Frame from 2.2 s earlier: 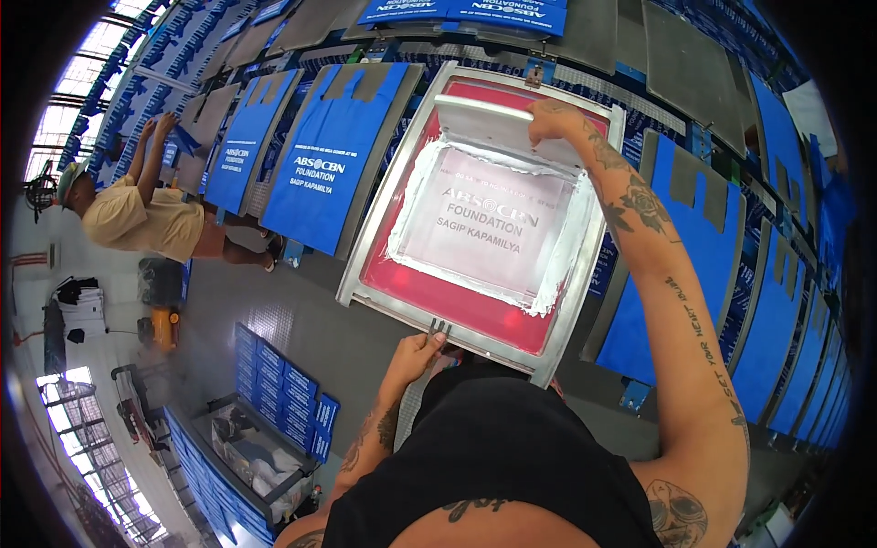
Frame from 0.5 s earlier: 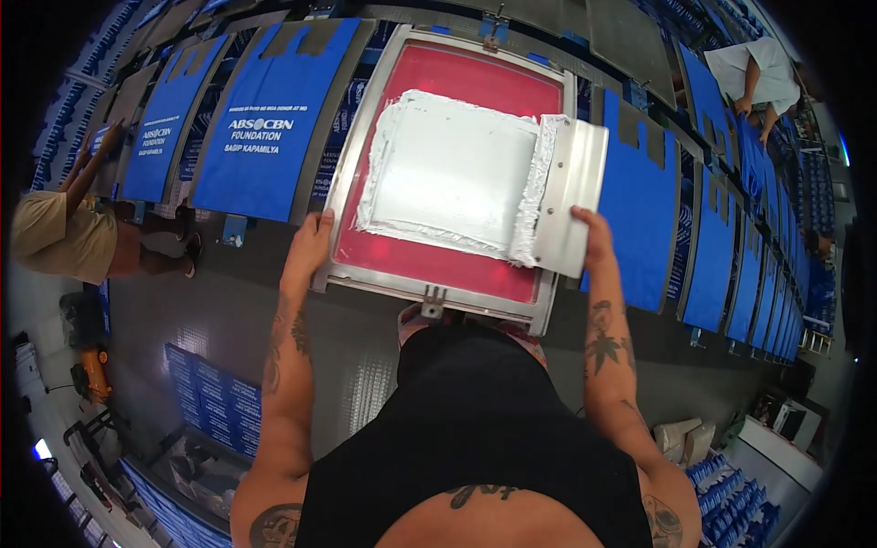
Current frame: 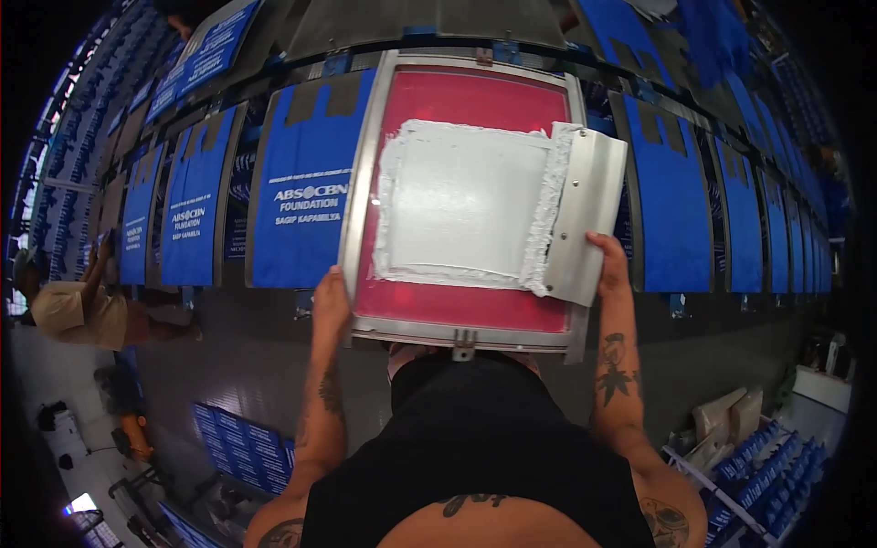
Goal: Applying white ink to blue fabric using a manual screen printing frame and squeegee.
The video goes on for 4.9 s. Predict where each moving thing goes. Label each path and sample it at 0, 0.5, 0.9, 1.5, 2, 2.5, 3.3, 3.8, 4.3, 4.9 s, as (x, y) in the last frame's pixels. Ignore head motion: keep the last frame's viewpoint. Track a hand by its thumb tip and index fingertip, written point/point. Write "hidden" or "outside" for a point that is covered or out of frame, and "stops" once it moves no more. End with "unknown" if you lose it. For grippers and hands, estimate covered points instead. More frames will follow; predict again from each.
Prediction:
aluminum screen printing frame with red mesh: (469, 200) (529, 198) (527, 212) (523, 190) (523, 190) (523, 190) (523, 190) (523, 190) (523, 190) (525, 202)
metal squeegee: (584, 215) (604, 189) (606, 205) (510, 139) (528, 277) (518, 161) (522, 279) (529, 123) (497, 130) (503, 120)
left hand: (333, 268)/(340, 273) (388, 247)/(390, 258) (393, 253)/(397, 260) (414, 228)/(395, 216) (464, 285)/(479, 268) (469, 161)/(469, 155) (460, 270)/(473, 260) (482, 128)/(471, 117) (495, 246)/(481, 251) (516, 326)/(511, 346)
right hand: (592, 234)/(576, 227) (612, 203)/(602, 203) (615, 213)/(600, 216) (552, 159)/(543, 135) (582, 295)/(578, 275) (565, 179)/(562, 164) (575, 282)/(566, 266) (575, 140)/(571, 123) (555, 143)/(554, 126) (537, 127)/(533, 113)

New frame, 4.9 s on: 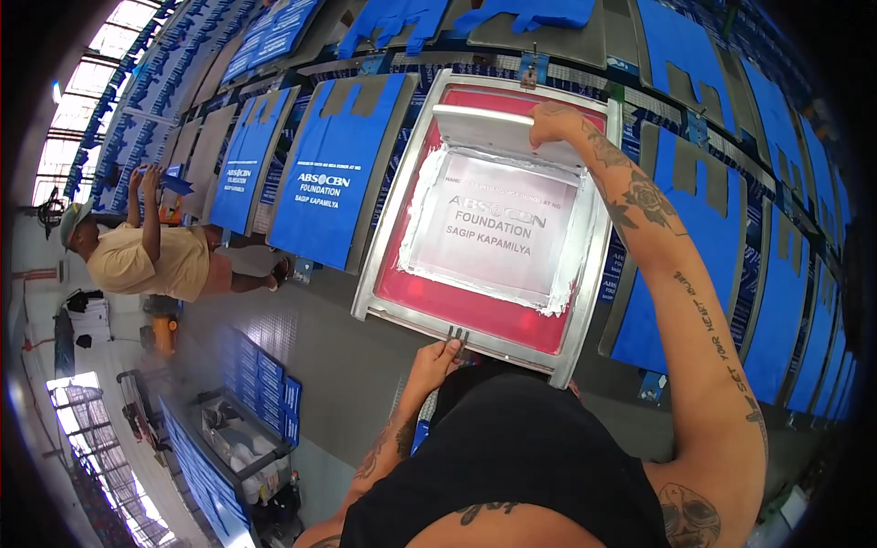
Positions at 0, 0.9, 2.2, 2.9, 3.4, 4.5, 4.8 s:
aluminum screen printing frame with red mesh: (491, 222) (486, 226) (488, 224) (496, 238) (491, 244) (500, 226) (500, 226)
metal squeegee: (502, 134) (499, 168) (607, 255) (603, 247) (601, 254) (476, 324) (515, 195)
left hand: (458, 340)/(456, 358) (467, 347)/(470, 367) (377, 271)/(385, 276) (377, 263)/(383, 272) (383, 270)/(389, 274) (419, 318)/(430, 302) (458, 200)/(461, 193)
right hand: (535, 145)/(540, 129) (538, 181)/(534, 162) (615, 276)/(608, 269) (608, 261)/(599, 256) (607, 270)/(594, 265) (535, 346)/(531, 323) (562, 227)/(566, 210)

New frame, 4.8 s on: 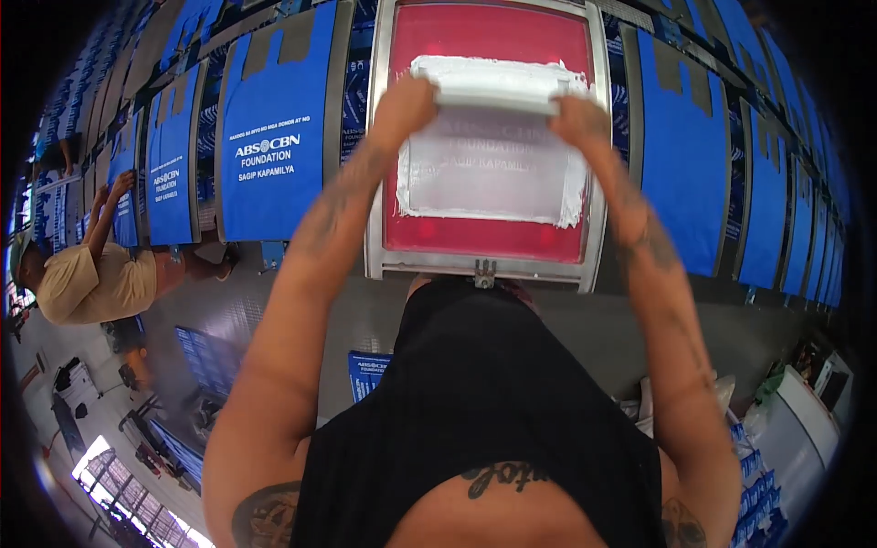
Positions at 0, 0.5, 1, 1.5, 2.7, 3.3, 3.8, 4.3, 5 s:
metal squeegee: (493, 96) (492, 131) (490, 173) (484, 220) (473, 56) (467, 38) (470, 57) (479, 243) (625, 161)
left hand: (427, 110)/(428, 103) (427, 130)/(435, 122) (422, 165)/(431, 158) (417, 214)/(427, 205) (474, 278)/(471, 300) (483, 289)/(480, 313) (487, 286)/(491, 303) (495, 285)/(499, 297) (368, 210)/(380, 215)
right hand: (551, 123)/(550, 106) (558, 148)/(554, 132) (553, 181)/(548, 166) (547, 229)/(542, 213) (522, 65)/(527, 46) (508, 43)/(508, 27) (514, 65)/(505, 46) (523, 252)/(507, 231) (640, 175)/(629, 165)

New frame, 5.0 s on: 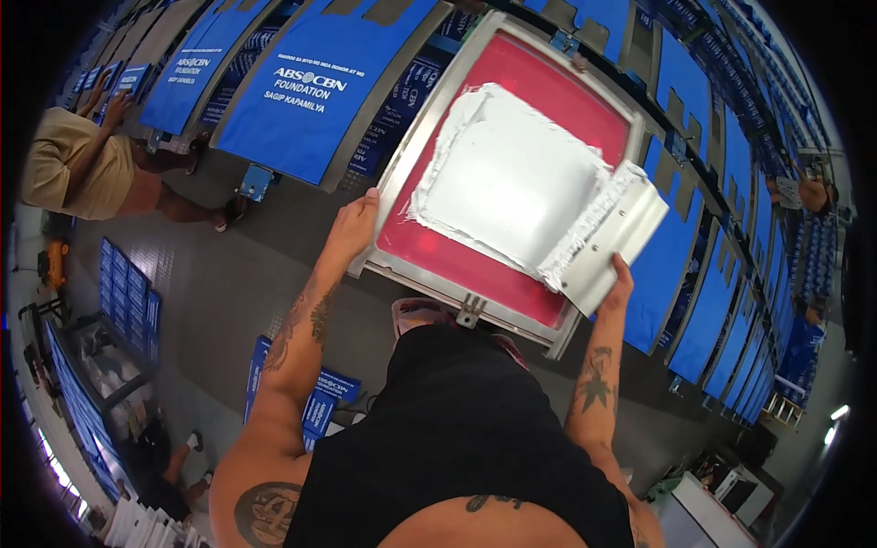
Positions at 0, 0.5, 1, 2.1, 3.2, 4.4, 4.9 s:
aluminum screen printing frame with red mesh: (502, 181) (627, 260) (621, 248) (623, 242) (629, 237) stops
metal squeegee: (610, 241) (693, 321) (681, 292) (684, 286) (662, 198) (608, 321) (674, 181)
left hand: (380, 187)/(380, 201) (547, 248)/(529, 262) (529, 262)/(509, 278) (509, 239)/(483, 255) (541, 226)/(521, 187) (565, 300)/(582, 295) (651, 158)/(647, 139)
right hand: (619, 255)/(610, 246) (695, 331)/(684, 316) (686, 309)/(676, 294) (688, 296)/(678, 289) (681, 233)/(683, 208) (629, 345)/(632, 335) (694, 214)/(695, 198)

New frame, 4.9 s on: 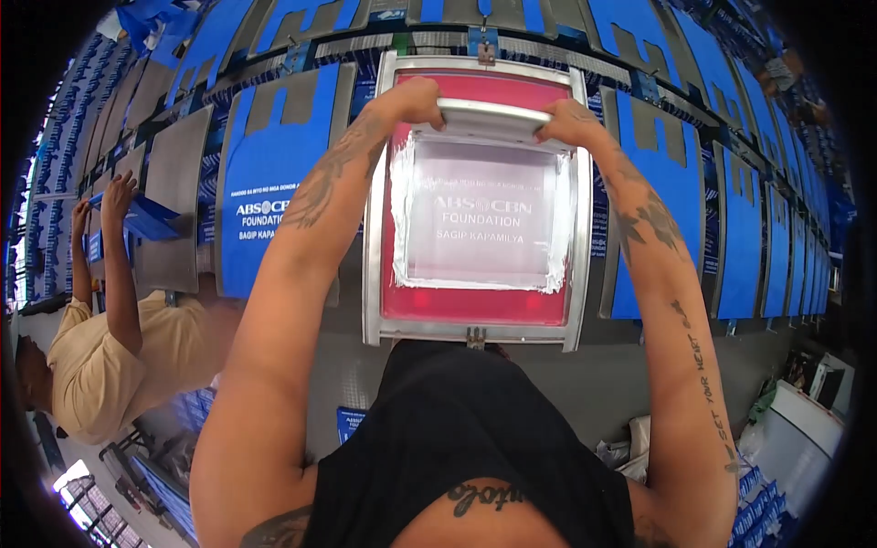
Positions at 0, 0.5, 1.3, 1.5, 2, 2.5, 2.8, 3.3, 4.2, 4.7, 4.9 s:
aluminum screen printing frame with red mesh: (480, 200) (480, 200) (480, 200) (480, 200) (471, 214) (472, 225) (471, 215) (476, 205) (503, 205) (517, 213) (513, 211)
metal squeegee: (492, 119) (497, 98) (476, 123) (474, 150) (463, 108) (467, 100) (467, 114) (479, 259) (616, 228) (618, 228) (608, 219)
left hand: (439, 123)/(436, 107) (436, 111)/(433, 89) (440, 142)/(429, 108) (449, 336)/(444, 354) (465, 339)/(473, 358) (472, 347)/(478, 370) (473, 346)/(478, 367) (486, 344)/(493, 350) (375, 288)/(383, 291) (405, 275)/(409, 285) (402, 268)/(402, 278)
right hand: (544, 132)/(543, 114) (562, 121)/(557, 97) (529, 132)/(523, 115) (499, 147)/(497, 134) (492, 117)/(478, 88) (495, 108)/(482, 75) (494, 124)/(485, 96) (516, 258)/(499, 244) (624, 240)/(610, 234) (626, 241)/(612, 236) (617, 227)/(606, 224)

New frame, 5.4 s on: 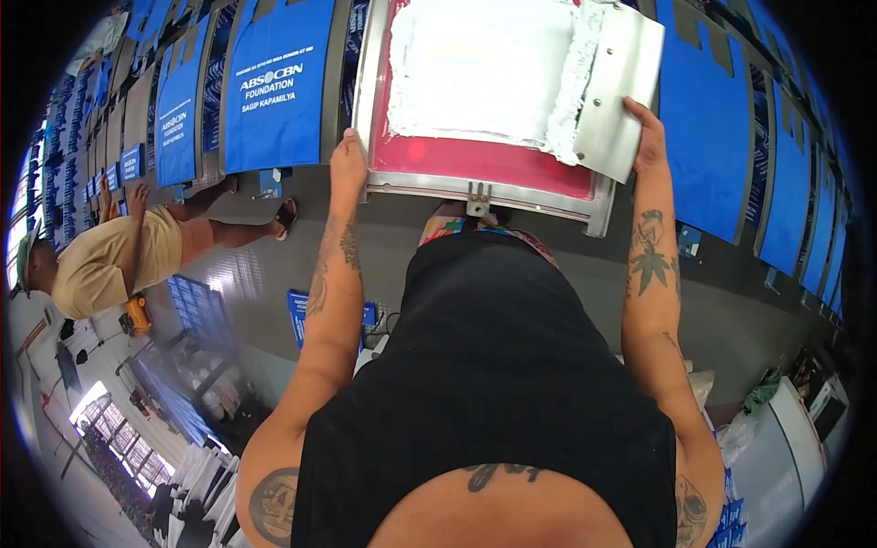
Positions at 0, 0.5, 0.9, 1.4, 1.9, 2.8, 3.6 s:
metal squeegee: (617, 90) (532, 22) (486, 94) (501, 110) (490, 125) outside outside
left hand: (351, 129)/(357, 139) (367, 120)/(377, 130) (430, 102)/(439, 88) (434, 110)/(441, 103) (424, 122)/(431, 112) outside (482, 212)/(485, 236)
right hand: (627, 99)/(608, 96) (563, 35)/(569, 27) (536, 118)/(524, 98) (563, 127)/(564, 118) (551, 145)/(553, 135) (561, 15)/(563, 1) outside

